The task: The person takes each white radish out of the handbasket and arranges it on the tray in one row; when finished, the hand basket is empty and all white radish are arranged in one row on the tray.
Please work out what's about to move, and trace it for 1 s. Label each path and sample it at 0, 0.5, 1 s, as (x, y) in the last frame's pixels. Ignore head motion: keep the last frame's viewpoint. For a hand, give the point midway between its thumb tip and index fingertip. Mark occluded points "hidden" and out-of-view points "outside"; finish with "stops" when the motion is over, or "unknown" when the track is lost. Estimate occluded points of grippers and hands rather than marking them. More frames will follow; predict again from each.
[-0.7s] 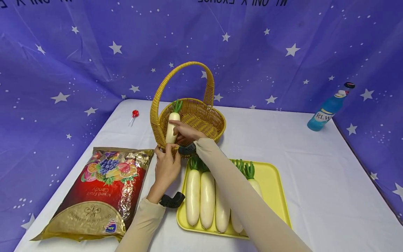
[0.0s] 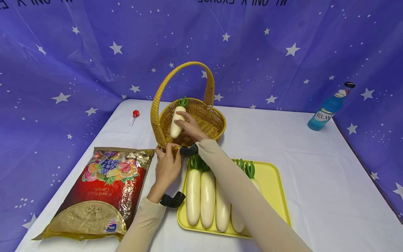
white radish with green leaves: (178, 121) (188, 118) (256, 151)
right hand: (174, 116) (188, 113) (250, 145)

